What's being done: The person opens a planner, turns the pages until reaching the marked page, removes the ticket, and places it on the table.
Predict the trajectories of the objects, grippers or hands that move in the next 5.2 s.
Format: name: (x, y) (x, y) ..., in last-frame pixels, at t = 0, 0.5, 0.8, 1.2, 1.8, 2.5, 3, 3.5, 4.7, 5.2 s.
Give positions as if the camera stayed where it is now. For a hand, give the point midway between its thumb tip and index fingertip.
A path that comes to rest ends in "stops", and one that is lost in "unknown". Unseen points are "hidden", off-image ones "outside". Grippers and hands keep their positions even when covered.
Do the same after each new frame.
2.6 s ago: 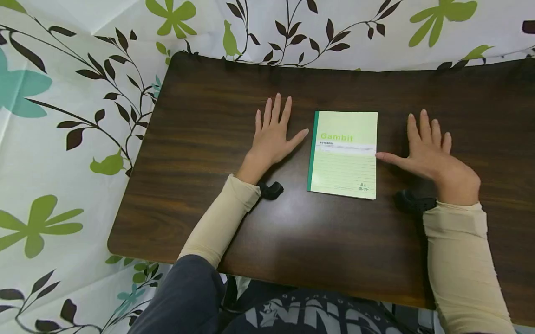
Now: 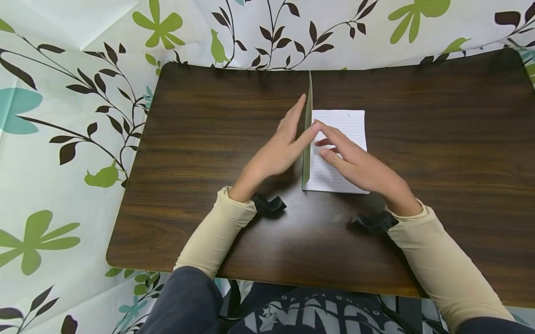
light green notebook with lined pages: (333, 150) (318, 148) (305, 149) (303, 151) (305, 155) stops
left hand: (311, 106) (272, 111) (246, 127) (248, 143) unknown
right hand: (317, 134) (350, 131) (353, 127) (354, 127) (354, 134) (352, 138) (351, 138) (351, 138) (360, 132) (360, 137)

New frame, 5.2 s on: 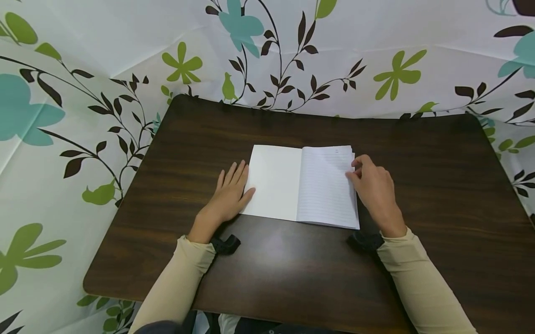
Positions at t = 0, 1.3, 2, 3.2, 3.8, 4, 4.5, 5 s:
right hand: (353, 171) (302, 184) (277, 201) (302, 182) (347, 164) stops

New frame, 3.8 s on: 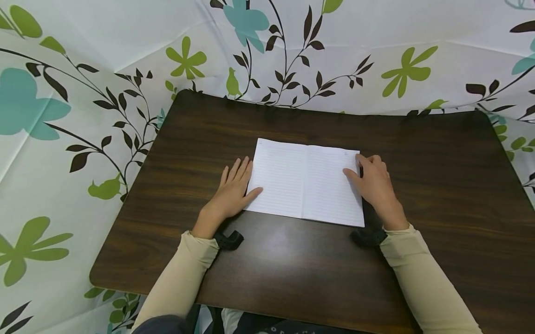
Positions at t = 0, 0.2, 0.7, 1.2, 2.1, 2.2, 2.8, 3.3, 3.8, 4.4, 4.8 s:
right hand: (351, 163) (353, 162) (349, 163) (352, 163) (354, 160) (353, 160) (335, 174) (323, 185) (295, 193) (284, 201) (279, 206)

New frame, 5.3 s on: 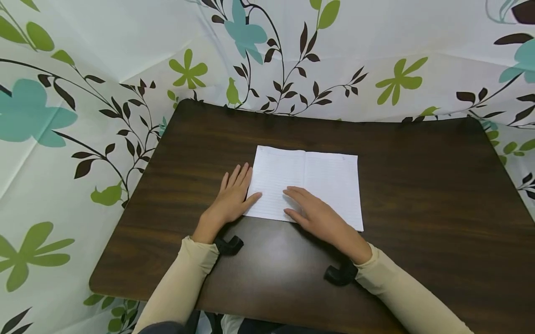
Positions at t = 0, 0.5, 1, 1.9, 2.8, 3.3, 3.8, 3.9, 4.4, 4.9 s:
right hand: (283, 203) (318, 186) (340, 180) (350, 174) (352, 178) (348, 170) (329, 180) (326, 184) (315, 196) (298, 197)

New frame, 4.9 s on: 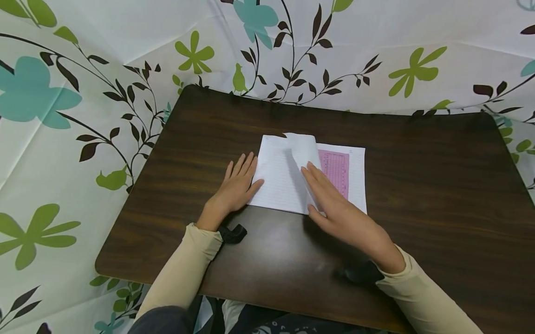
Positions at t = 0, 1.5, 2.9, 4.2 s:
pink paper ticket: (336, 174) (336, 174) (331, 183) (361, 189)
right hand: (305, 189) (286, 196) (348, 167) (377, 168)

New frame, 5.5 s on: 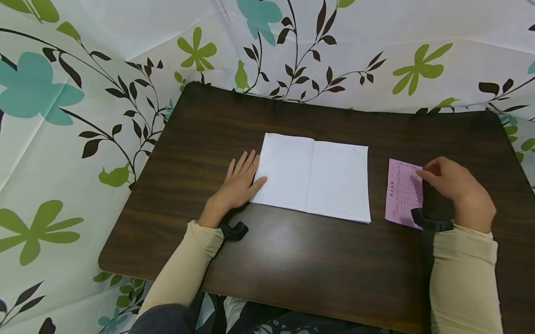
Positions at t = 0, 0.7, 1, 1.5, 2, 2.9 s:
light green notebook with lined pages: (311, 176) (311, 176) (311, 176) (316, 173) (342, 176) hidden
right hand: (421, 171) (369, 183) stops

